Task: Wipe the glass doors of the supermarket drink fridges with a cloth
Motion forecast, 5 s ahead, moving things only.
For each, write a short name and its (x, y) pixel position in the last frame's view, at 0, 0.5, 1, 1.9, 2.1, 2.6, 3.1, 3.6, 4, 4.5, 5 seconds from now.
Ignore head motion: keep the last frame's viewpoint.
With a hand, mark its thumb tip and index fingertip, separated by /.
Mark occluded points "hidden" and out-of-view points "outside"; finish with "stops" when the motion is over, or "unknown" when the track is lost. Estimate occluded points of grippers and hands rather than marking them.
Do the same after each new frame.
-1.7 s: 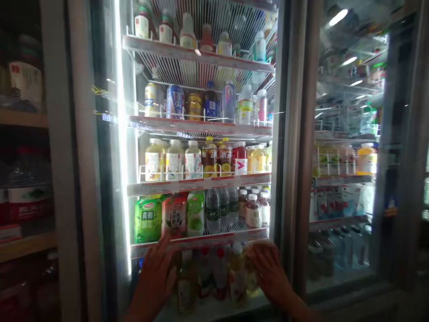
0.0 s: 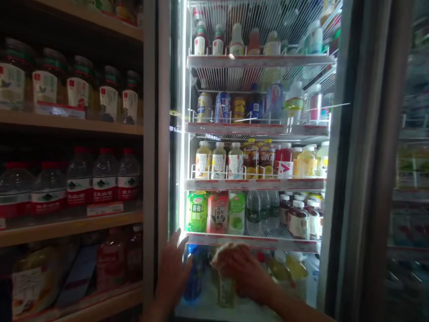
beige cleaning cloth: (229, 259) (279, 240) (333, 224) (245, 218) (257, 189) (186, 193) (202, 133) (301, 133) (290, 141) (245, 124) (190, 122)
left hand: (185, 254)/(186, 236) (226, 245)/(228, 228) (247, 240)/(249, 225) (200, 200)/(194, 188) (188, 203)/(181, 191) (163, 196)/(157, 181) (179, 161)/(173, 146) (200, 140)/(193, 128) (199, 138)/(191, 129) (194, 138)/(185, 130) (169, 141)/(161, 130)
right hand: (232, 264)/(216, 253) (278, 257)/(266, 242) (322, 242)/(330, 227) (248, 226)/(239, 211) (244, 208)/(240, 193) (184, 204)/(174, 195) (194, 156)/(190, 145) (286, 142)/(286, 127) (283, 151)/(280, 137) (241, 135)/(239, 121) (184, 134)/(181, 118)

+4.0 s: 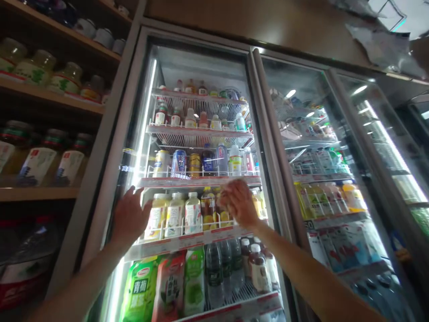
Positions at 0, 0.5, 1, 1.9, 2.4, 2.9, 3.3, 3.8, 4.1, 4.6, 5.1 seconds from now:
beige cleaning cloth: (233, 194) (197, 181) (143, 183) (256, 183) (255, 190) (218, 186) (163, 187) (147, 241) (189, 219) (228, 207) (261, 233)
left hand: (150, 198)/(144, 188) (145, 198)/(138, 189) (114, 205)/(107, 192) (153, 200)/(147, 185) (161, 209)/(155, 196) (131, 220)/(125, 204) (116, 227)/(111, 209) (119, 229)/(114, 211) (153, 228)/(151, 210) (183, 227)/(182, 210) (202, 235)/(203, 216)
right hand: (228, 203)/(225, 191) (193, 191)/(191, 179) (134, 195)/(133, 180) (246, 186)/(250, 175) (243, 195)/(248, 182) (202, 195)/(208, 181) (143, 212)/(145, 194) (141, 253)/(134, 237) (180, 231)/(178, 213) (218, 227)/(217, 210) (254, 233)/(253, 215)

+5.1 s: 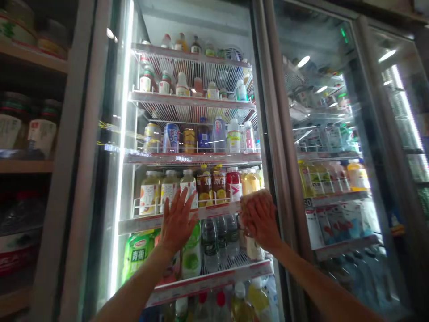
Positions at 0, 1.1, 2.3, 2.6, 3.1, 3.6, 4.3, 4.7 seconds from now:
beige cleaning cloth: (257, 209) (184, 228) (183, 215) (217, 200) (264, 222) (264, 211) (227, 216) (201, 223)
left hand: (194, 211)/(194, 194) (146, 247)/(143, 229) (120, 250)/(112, 228) (167, 233)/(163, 214) (205, 229)/(207, 213) (211, 251)/(211, 233) (189, 263)/(193, 244) (153, 264)/(153, 243)
right hand: (249, 209)/(249, 192) (183, 241)/(170, 230) (177, 235)/(169, 221) (212, 220)/(206, 205) (258, 221)/(253, 205) (259, 231)/(257, 214) (221, 240)/(215, 226) (195, 247)/(186, 232)

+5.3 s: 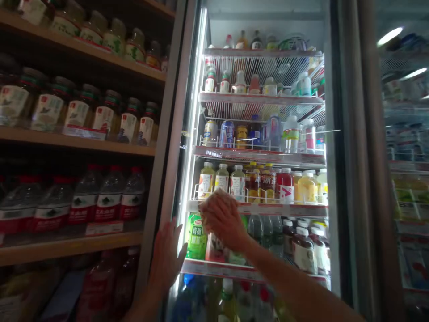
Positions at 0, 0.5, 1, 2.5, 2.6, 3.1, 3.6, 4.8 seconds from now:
beige cleaning cloth: (216, 208) (183, 271) (247, 232) (251, 307) (235, 276) (180, 300) (211, 272) (333, 246)
left hand: (182, 245)/(182, 228) (158, 265)/(158, 246) (205, 274)/(208, 254) (218, 309)/(224, 289) (206, 307)/(212, 287) (164, 308)/(169, 285) (172, 305)/(174, 282) (214, 283)/(218, 263)
right hand: (211, 238)/(203, 223) (181, 287)/(168, 274) (242, 266)/(233, 247) (250, 316)/(235, 306) (238, 306)/(224, 294) outside/(167, 308) (217, 306)/(201, 290) (325, 270)/(326, 250)

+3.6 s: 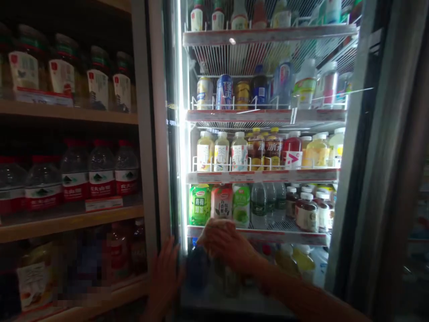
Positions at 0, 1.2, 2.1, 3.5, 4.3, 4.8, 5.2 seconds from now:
beige cleaning cloth: (215, 235) (341, 207) (260, 191) (195, 174) (267, 191) (252, 174) (225, 165)
left hand: (182, 263)/(181, 245) (219, 245)/(221, 228) (204, 213)/(200, 198) (216, 172)/(206, 156) (277, 199)/(282, 183) (266, 186)/(268, 168) unknown
right hand: (222, 261)/(207, 250) (329, 229)/(333, 211) (255, 207)/(245, 193) (322, 201)/(333, 184) unknown

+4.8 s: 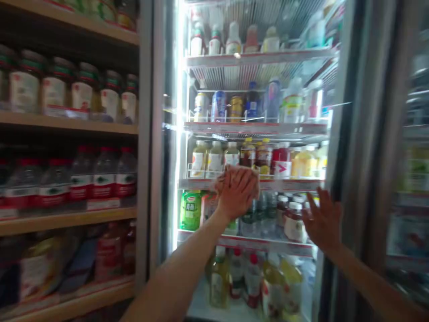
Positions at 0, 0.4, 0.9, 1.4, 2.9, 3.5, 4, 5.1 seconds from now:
beige cleaning cloth: (237, 182) (211, 172) (176, 159) (221, 143) (276, 145) (222, 131) (248, 135) (217, 125)
right hand: (302, 208)/(310, 193) (303, 208)/(308, 189) (315, 202)/(326, 184) (326, 200)/(336, 180) (320, 169)/(322, 151) (313, 169)/(318, 151) (318, 169)/(326, 150) (277, 157)/(276, 140)

